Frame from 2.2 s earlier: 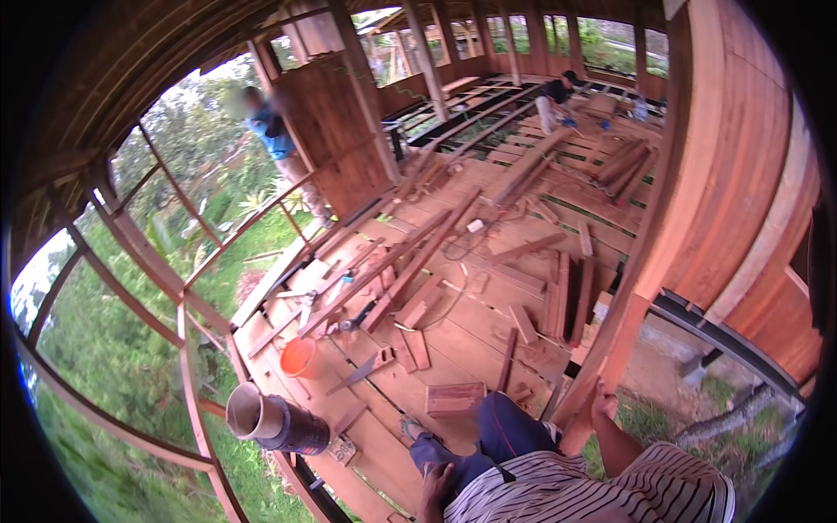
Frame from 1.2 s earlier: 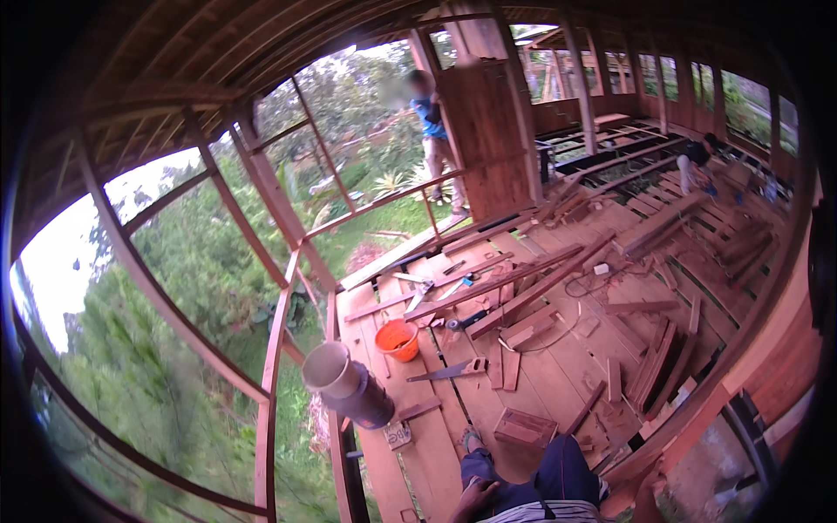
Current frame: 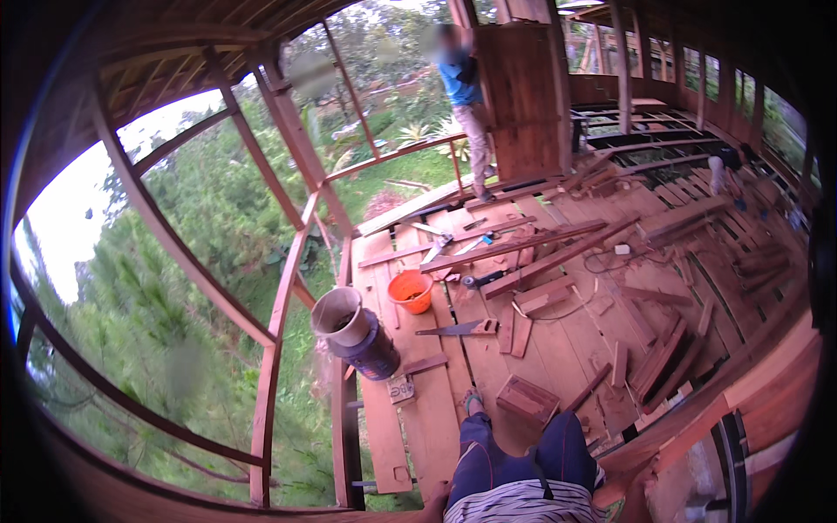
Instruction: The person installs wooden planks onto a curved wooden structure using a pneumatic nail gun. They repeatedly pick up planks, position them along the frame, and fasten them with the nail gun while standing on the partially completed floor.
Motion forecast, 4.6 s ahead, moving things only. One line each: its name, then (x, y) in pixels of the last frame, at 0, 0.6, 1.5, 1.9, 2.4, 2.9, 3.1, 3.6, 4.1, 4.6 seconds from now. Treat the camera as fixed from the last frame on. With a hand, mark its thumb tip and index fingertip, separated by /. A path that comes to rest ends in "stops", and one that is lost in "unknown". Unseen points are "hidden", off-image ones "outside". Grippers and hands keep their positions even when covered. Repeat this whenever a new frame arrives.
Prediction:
left hand: (455, 476)/(450, 483) (454, 448)/(453, 453) (441, 467)/(436, 472) (463, 460)/(443, 460) (533, 256)/(517, 249) (532, 238)/(516, 235) (525, 243)/(512, 250) (509, 292)/(497, 296) (508, 258)/(508, 268) (540, 121)/(543, 127)
right hand: (658, 452)/(648, 473) (651, 460)/(640, 479) (642, 474)/(640, 485) (636, 480)/(632, 497) (628, 475)/(622, 486) (622, 486)/(614, 504) (617, 492)/(611, 513) (618, 310)/(622, 319) (621, 328)/(622, 338) (640, 220)/(639, 227)

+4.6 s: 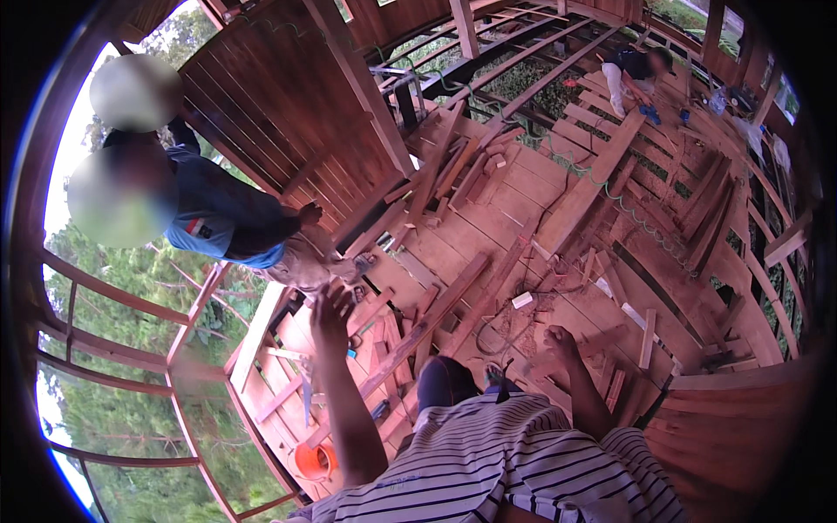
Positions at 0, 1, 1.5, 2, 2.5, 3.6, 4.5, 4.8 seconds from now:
orange pneumatic nail gun: hidden (239, 7) (228, 22) (233, 16) hidden (526, 426) outside outside
green coiled air hose: (608, 196) (608, 196) (406, 112) (462, 126) (486, 92) (555, 490) outside outside
left hand: (317, 300)/(330, 288) (198, 44)/(206, 43) (243, 9)/(227, 17) (272, 6)/(260, 10) outside (541, 448)/(514, 505) outside (588, 509)/(597, 507)
right hand: (547, 334)/(547, 339) (499, 288)/(505, 290) (472, 297)/(482, 306) (449, 300)/(458, 313) (461, 314)/(472, 329) (517, 419)/(555, 436) outside outside

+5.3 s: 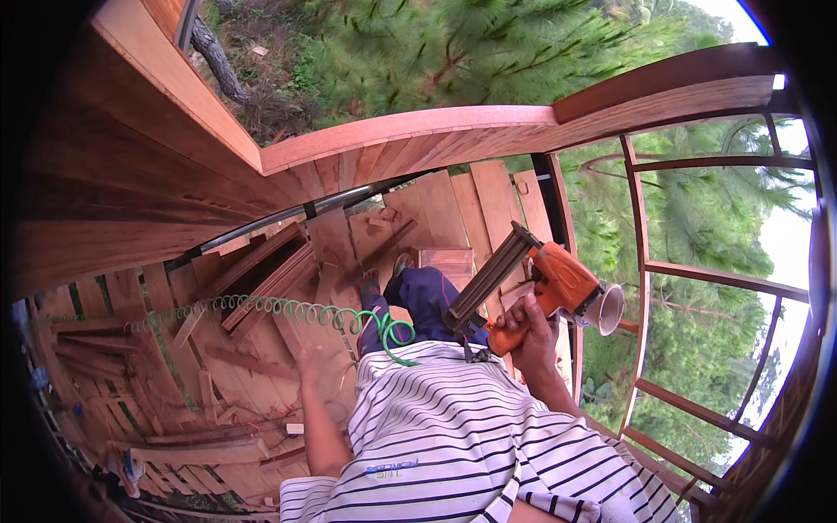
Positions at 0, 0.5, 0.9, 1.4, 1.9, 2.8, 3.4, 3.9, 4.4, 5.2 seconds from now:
orange pneumatic nail gun: (539, 288) (540, 268) (487, 217) (460, 224) (463, 243) (457, 246) (476, 203) (524, 138) (522, 108) (478, 124)
green coiled air hose: (327, 316) (305, 306) (295, 294) (316, 309) (320, 315) (355, 327) (317, 263) (400, 171) (420, 125) (383, 183)
short reddish wooden plank: hidden hidden hidden (282, 302) (281, 298) (295, 320) (348, 300) (308, 125) (303, 135) (302, 165)
left hand: (316, 345)/(307, 340) (293, 293)/(288, 289) (328, 253)/(330, 252) (312, 276)/(313, 278) (306, 267)/(300, 293) (300, 309)/(304, 316) (365, 410)/(372, 397) (314, 177)/(299, 136) (302, 162)/(298, 133) (307, 175)/(297, 176)
right hand: (531, 297)/(529, 294) (537, 268)/(536, 266) (487, 212)/(491, 224) (462, 215)/(458, 221) (466, 234)/(456, 239) (460, 242)/(464, 250) (480, 219)/(474, 214) (531, 153)/(518, 143) (529, 117)/(516, 112) (481, 130)/(475, 132)

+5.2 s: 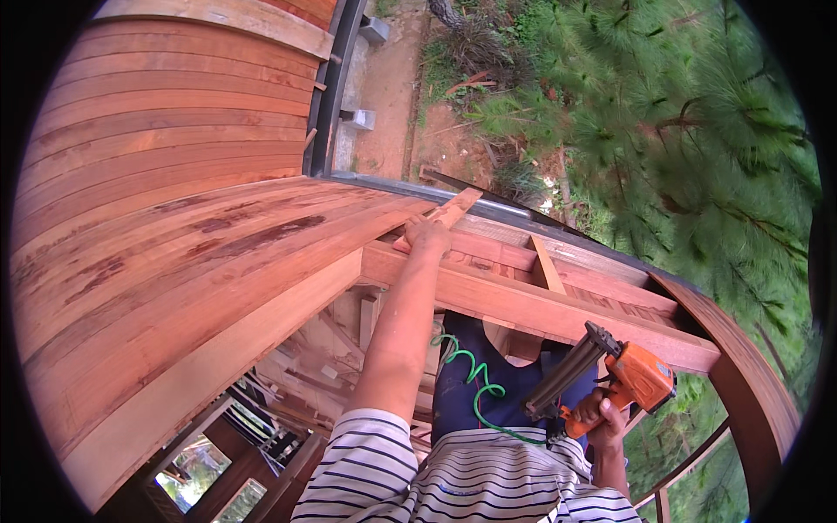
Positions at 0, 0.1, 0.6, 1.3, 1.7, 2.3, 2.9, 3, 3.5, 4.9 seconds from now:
orange pneumatic nail gun: (615, 383) (611, 374) (608, 346) (610, 324) (610, 321) (599, 288) (441, 213) (437, 204) (407, 218) (423, 207)
green coiled air hose: (473, 371) (468, 367) (465, 354) (481, 351) (482, 349) (498, 346) (545, 296) (537, 288) (521, 269) (529, 277)
short reddish wooden plank: (441, 218) (431, 223) (417, 230) (414, 228) (414, 229) (419, 228) (388, 253) (388, 249) hidden (384, 254)
left hand: (439, 238)/(432, 224) (434, 241)/(427, 229) (426, 247)/(410, 232) (421, 242)/(407, 234) (422, 244)/(410, 239) (415, 243)/(408, 243) (394, 241)/(398, 237) (395, 240)/(398, 237) (402, 244)/(403, 243) (406, 241)/(404, 240)
right hand: (604, 402)/(605, 384) (600, 394)/(601, 376) (595, 369)/(595, 347) (601, 346)/(601, 325) (601, 345)/(602, 323) (593, 309)/(581, 300) (448, 216)/(444, 214) (439, 210)/(435, 209) (416, 236)/(413, 225) (426, 220)/(419, 216)

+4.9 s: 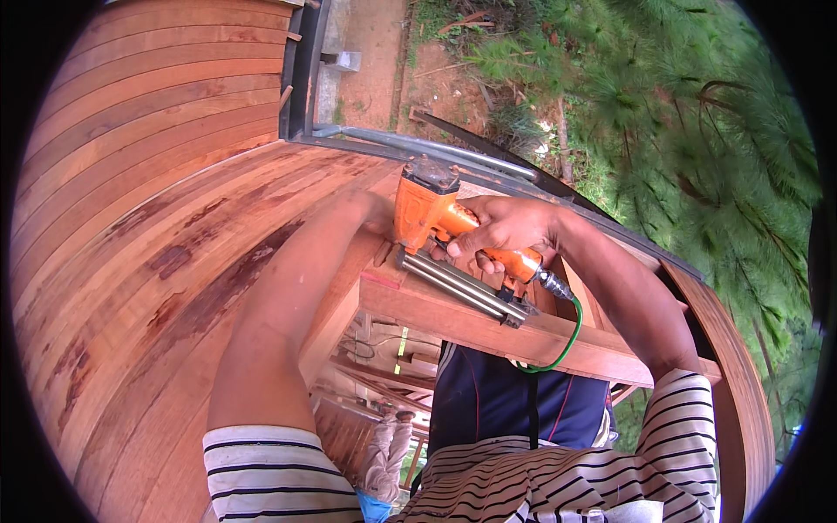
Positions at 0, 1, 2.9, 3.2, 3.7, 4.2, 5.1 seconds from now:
orange pneumatic nail gun: (442, 229) (432, 212) (471, 165) (465, 160) (464, 158) (473, 172) (465, 173)
green coiled air hose: (572, 340) (566, 335) (507, 291) (503, 287) (501, 292) (559, 275) (556, 272)
short reddish wooden plank: (385, 255) hidden (434, 210) (431, 209) (428, 213) stops
right hand: (449, 256)/(434, 235) (443, 237)/(434, 222) (464, 164)/(463, 168) (458, 160)/(458, 165) (458, 159)/(458, 163) (481, 182)/(473, 181) (472, 183)/(467, 184)

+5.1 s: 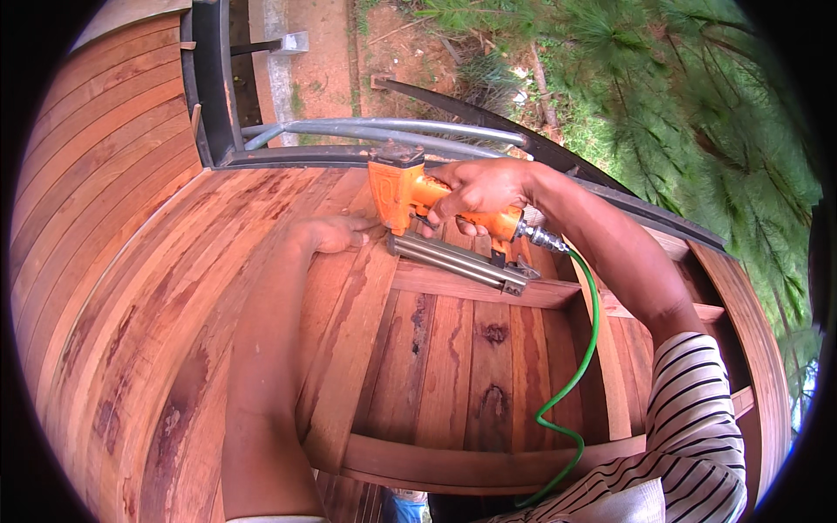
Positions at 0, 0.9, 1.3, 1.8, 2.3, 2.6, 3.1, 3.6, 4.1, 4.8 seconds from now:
orange pneumatic nail gun: (421, 205) (411, 203) (404, 201) (539, 173) (670, 520) (511, 466) (537, 370) (560, 358) (552, 358) (519, 424)
green coiled air hose: (582, 366) (576, 365) (574, 363) (573, 416) (510, 518) (397, 437) (385, 339) (398, 289) (401, 293) (380, 383)
short reddish wooden plank: hidden hidden hidden hidden hidden (330, 303) (330, 303) (337, 301) (339, 291) (344, 465)
left hand: (367, 240)/(377, 222) (351, 237)/(372, 223) (348, 228)/(363, 215) (301, 35)/outside (432, 502)/(437, 500) (395, 373)/(398, 371) (386, 275)/(386, 273) (418, 255)/(403, 247) (389, 243)/(372, 267) (370, 461)/(369, 434)
right hand: (435, 223)/(427, 220) (426, 221)/(407, 207) (420, 221)/(402, 212) (545, 179)/(529, 162) outside/(679, 503) (515, 486)/(515, 475) (529, 384)/(532, 377) (551, 370)/(564, 355) (545, 370)/(558, 347) (520, 442)/(516, 431)

